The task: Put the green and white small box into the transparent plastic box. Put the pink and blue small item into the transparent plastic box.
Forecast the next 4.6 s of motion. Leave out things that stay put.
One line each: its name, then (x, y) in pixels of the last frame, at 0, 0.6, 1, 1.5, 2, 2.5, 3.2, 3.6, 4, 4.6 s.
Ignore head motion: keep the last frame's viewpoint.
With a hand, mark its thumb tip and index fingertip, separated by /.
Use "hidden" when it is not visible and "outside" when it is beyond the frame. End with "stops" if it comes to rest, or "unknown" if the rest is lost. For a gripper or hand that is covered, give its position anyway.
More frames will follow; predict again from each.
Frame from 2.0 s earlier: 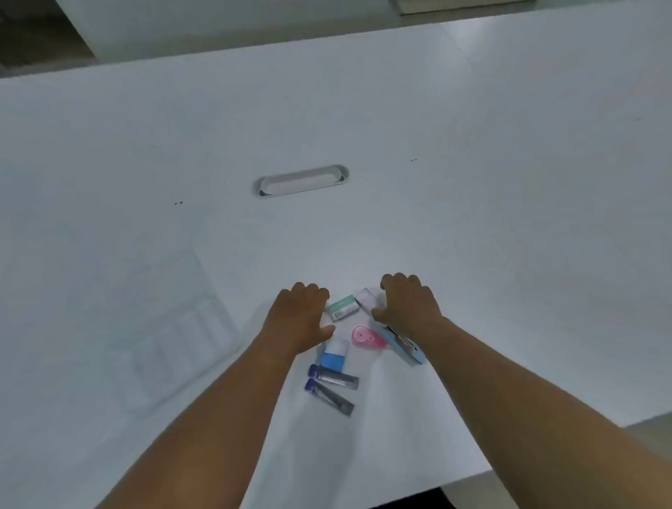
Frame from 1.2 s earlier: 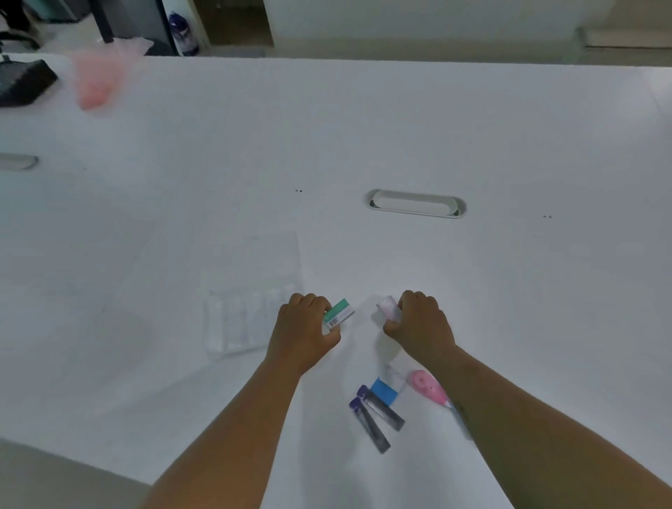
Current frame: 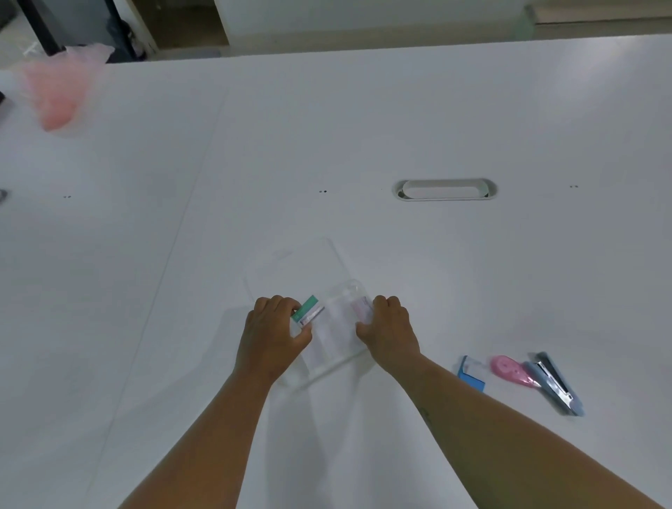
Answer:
transparent plastic compartment box: (329, 334) (394, 359) (410, 356) (459, 354) stops
green and white small box: (308, 311) (403, 298) (422, 294) (441, 300) (465, 299) (493, 298) stops
pale pink small box: (364, 309) (399, 308) (421, 307) (464, 307) stops
pink correction tape: (512, 370) (512, 370) (512, 370) (512, 370) (520, 371) (545, 362) (563, 350) (550, 335) (481, 324) (504, 315)
blue and white eraser: (472, 375) (472, 375) (472, 375) (472, 375) (472, 375) (472, 375) (487, 363) (477, 345) (417, 337) (434, 341)
left hand: (307, 324)/(300, 313) (378, 312)/(380, 294) (394, 311)/(394, 285) (407, 309)/(404, 288) (466, 338)/(463, 309) (495, 399)/(487, 352) (492, 380)/(484, 341) (491, 367)/(466, 328) (432, 353)/(401, 329) (454, 351)/(412, 337)
right hand: (362, 321)/(374, 312) (407, 314)/(402, 288) (419, 317)/(422, 287) (500, 349)/(507, 323) (517, 376)/(520, 353) (531, 366)/(538, 350) (534, 345)/(544, 342) (513, 333)/(523, 327) (449, 323)/(453, 304) (465, 339)/(475, 303)

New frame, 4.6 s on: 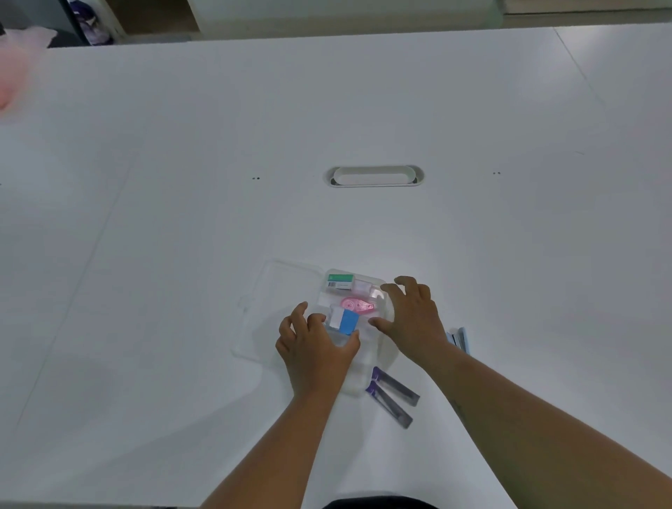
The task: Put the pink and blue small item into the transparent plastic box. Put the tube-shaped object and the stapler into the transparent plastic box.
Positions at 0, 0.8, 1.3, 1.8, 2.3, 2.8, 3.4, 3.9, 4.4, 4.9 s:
blue and white eraser: (343, 320) (359, 319) (358, 290) stops
lead tube with purple cap: (396, 386) (396, 386) (396, 386) (396, 386) (412, 382) (369, 310) (352, 308) stops
lead tube with purple cap: (390, 405) (390, 405) (390, 405) (390, 405) (393, 401) (334, 343) (349, 313) (353, 317) (353, 317) hidden
light blue stapler: (460, 341) (460, 341) (460, 341) (460, 341) (460, 341) (460, 341) (453, 344) (447, 346) (377, 320) (344, 330)
left hand: (357, 329)/(322, 317) (354, 308)/(338, 308) (355, 285)/(336, 285) (377, 382)/(379, 354) (378, 403)/(379, 391) (316, 355)/(312, 346) (336, 314)/(332, 308) (333, 320)/(316, 283) (309, 303)/(304, 281) (296, 304)/(295, 282)
right hand: (370, 318)/(384, 284) (378, 307)/(390, 281) (416, 351)/(426, 331) (399, 401)/(415, 393) (424, 412)/(430, 411) (375, 320)/(381, 312) (407, 328)/(416, 315) (442, 358)/(455, 338) (373, 328)/(375, 302) (341, 341)/(339, 312)

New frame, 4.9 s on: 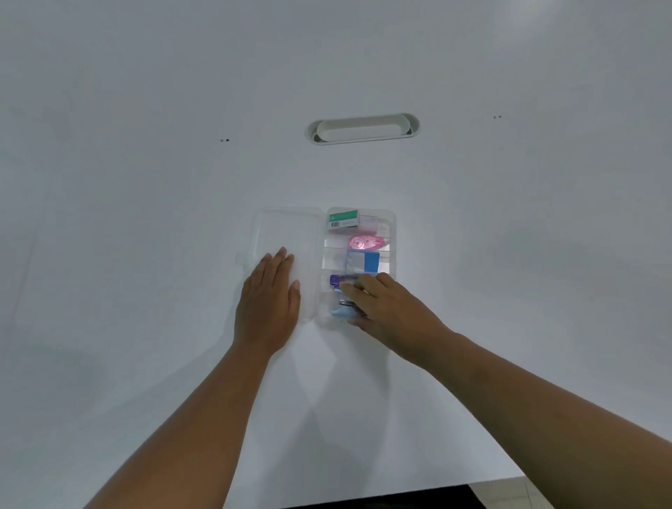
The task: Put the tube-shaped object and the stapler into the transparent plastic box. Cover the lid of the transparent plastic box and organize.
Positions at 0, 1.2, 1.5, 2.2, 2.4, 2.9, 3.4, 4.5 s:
transparent plastic compartment box: (357, 269) (358, 284) (356, 281) (363, 283) (363, 280) (365, 286) (358, 274) (367, 169)
green and white small box: (343, 219) (343, 219) (343, 219) (343, 219) (343, 219) (343, 219) hidden (408, 141)
pink correction tape: (366, 242) (378, 257) (383, 268) (387, 276) (387, 276) (387, 276) (387, 276) (390, 166)
blue and white eraser: (363, 261) (371, 278) (363, 281) (364, 280) (364, 280) (364, 280) (364, 280) (371, 169)
lead tube with purple cap: (352, 280) (357, 287) (347, 281) (346, 281) (346, 281) (346, 281) (346, 281) (355, 169)
lead tube with purple cap: hidden (352, 294) (339, 288) (337, 288) (337, 288) (337, 288) (337, 288) (346, 173)
light blue stapler: (350, 306) (351, 310) (329, 296) (321, 292) (321, 292) (321, 292) (321, 292) (329, 163)
left hand: (293, 283)/(288, 258) (324, 249)/(306, 231) (338, 232)/(329, 209) (275, 196)/(288, 196) (268, 187)/(283, 193) (312, 245)/(311, 241) (329, 318)/(327, 299) (356, 211)/(338, 183)
right hand: (350, 320)/(344, 288) (373, 256)/(376, 221) (376, 265)/(398, 230) (398, 179)/(395, 199) (398, 168)/(397, 185) (410, 233)/(403, 225) (423, 320)/(405, 291) (393, 206)/(407, 170)

